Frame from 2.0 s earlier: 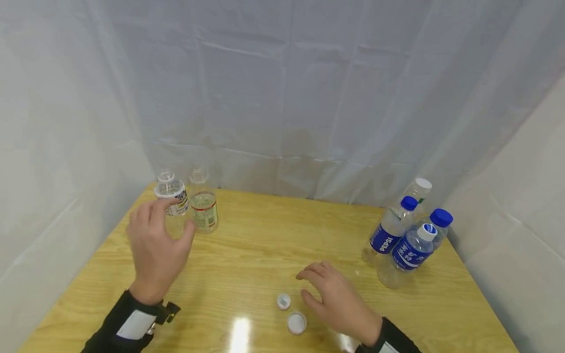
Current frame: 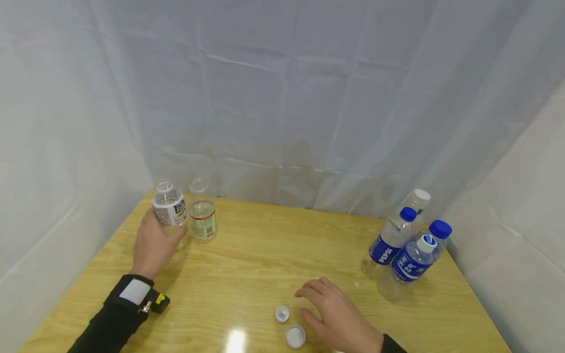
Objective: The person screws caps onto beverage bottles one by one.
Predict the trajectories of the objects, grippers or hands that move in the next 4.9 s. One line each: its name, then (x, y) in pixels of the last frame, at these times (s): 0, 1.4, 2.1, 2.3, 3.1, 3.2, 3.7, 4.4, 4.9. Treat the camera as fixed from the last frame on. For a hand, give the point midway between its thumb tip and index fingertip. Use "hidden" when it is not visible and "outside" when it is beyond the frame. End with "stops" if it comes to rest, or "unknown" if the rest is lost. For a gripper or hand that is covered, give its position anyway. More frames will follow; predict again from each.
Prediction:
clear bottle with white and blue label: (171, 216) (186, 216) (223, 238) (232, 244) (245, 265) (246, 265) (250, 270) (262, 277) (264, 281)
small white cap: (282, 314) (282, 314) (282, 314) (282, 314) (281, 316) (282, 317) (287, 319) (296, 301) (299, 294)
left hand: (167, 214) (185, 218) (215, 238) (221, 246) (232, 265) (234, 265) (239, 270) (245, 277) (248, 282)
right hand: (290, 299) (288, 299) (282, 301) (278, 303) (267, 317) (268, 319) (274, 320) (277, 294) (285, 290)

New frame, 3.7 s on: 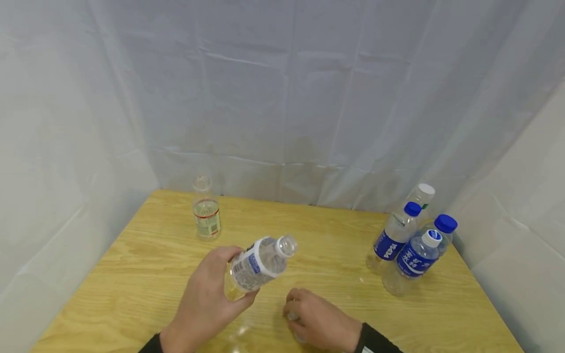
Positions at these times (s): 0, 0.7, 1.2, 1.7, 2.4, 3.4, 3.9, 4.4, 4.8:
clear bottle with white and blue label: (254, 268) (266, 274) (269, 279) (273, 283) (278, 290) (280, 293) (280, 297) (280, 303) (285, 303)
small white cap: (292, 316) (301, 298) (304, 291) (323, 273) (321, 279) (324, 280) (321, 284) (322, 285) (329, 290)
left hand: (243, 268) (250, 275) (253, 279) (256, 284) (261, 289) (264, 291) (266, 295) (271, 305) (274, 303)
right hand: (280, 317) (282, 291) (290, 287) (309, 270) (308, 277) (312, 277) (312, 282) (313, 283) (315, 286)

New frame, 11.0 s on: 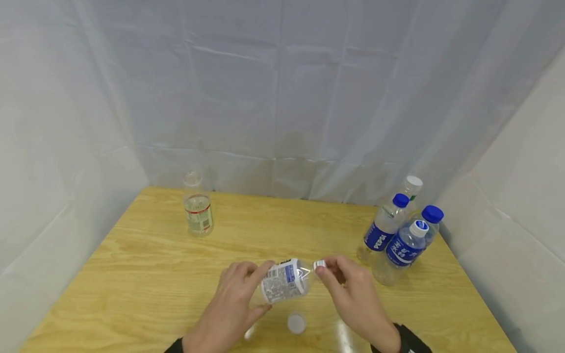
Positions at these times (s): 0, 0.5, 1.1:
clear bottle with white and blue label: (281, 283) (281, 282) (313, 269)
small white cap: (320, 265) (319, 264) (351, 244)
right hand: (310, 266) (307, 261) (337, 240)

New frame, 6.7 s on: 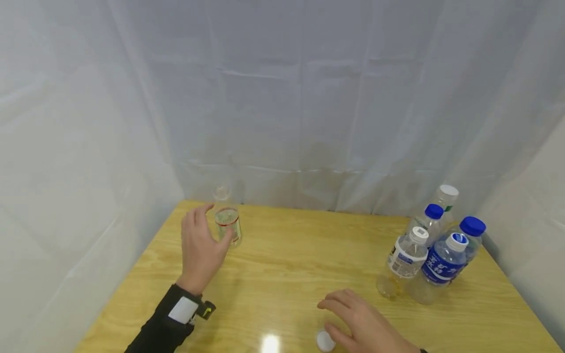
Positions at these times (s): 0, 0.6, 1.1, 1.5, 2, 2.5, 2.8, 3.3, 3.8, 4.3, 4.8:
clear bottle with green, red-edged label: (227, 219) (227, 219) (228, 217) (228, 217) (235, 222) (251, 228) (258, 238) (270, 258) (277, 281) (284, 294) (287, 298)
left hand: (218, 215) (216, 211) (222, 214) (224, 219) (233, 225) (248, 230) (256, 240) (267, 256) (274, 278) (279, 292) (281, 295)
right hand: (313, 311) (313, 314) (314, 314) (314, 314) (313, 315) (313, 316) (313, 316) (312, 318) (310, 320) (308, 323) (307, 336)

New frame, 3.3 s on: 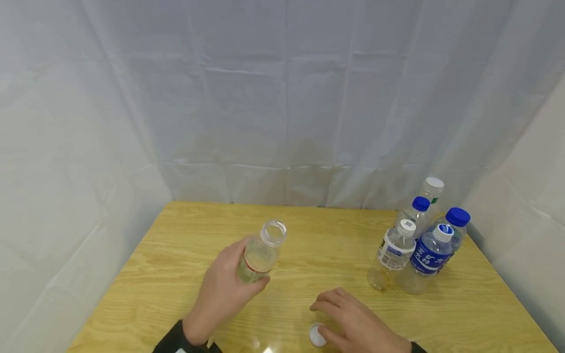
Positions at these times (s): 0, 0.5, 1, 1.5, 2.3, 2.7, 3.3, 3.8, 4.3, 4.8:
clear bottle with green, red-edged label: (260, 257) (267, 280) (274, 293) (279, 297) (281, 300) (283, 301) (285, 301) (291, 308) stops
wide white cap: (318, 334) (318, 334) (318, 334) (318, 334) (323, 319) (331, 292) (343, 281) (328, 295) stops
left hand: (258, 255) (265, 277) (271, 290) (273, 294) (273, 297) (274, 298) (275, 300) (278, 304) (275, 307) (276, 310)
right hand: (305, 314) (303, 317) (301, 320) (301, 333) (303, 318) (321, 299) (330, 286) (317, 293) (318, 297) (320, 299)

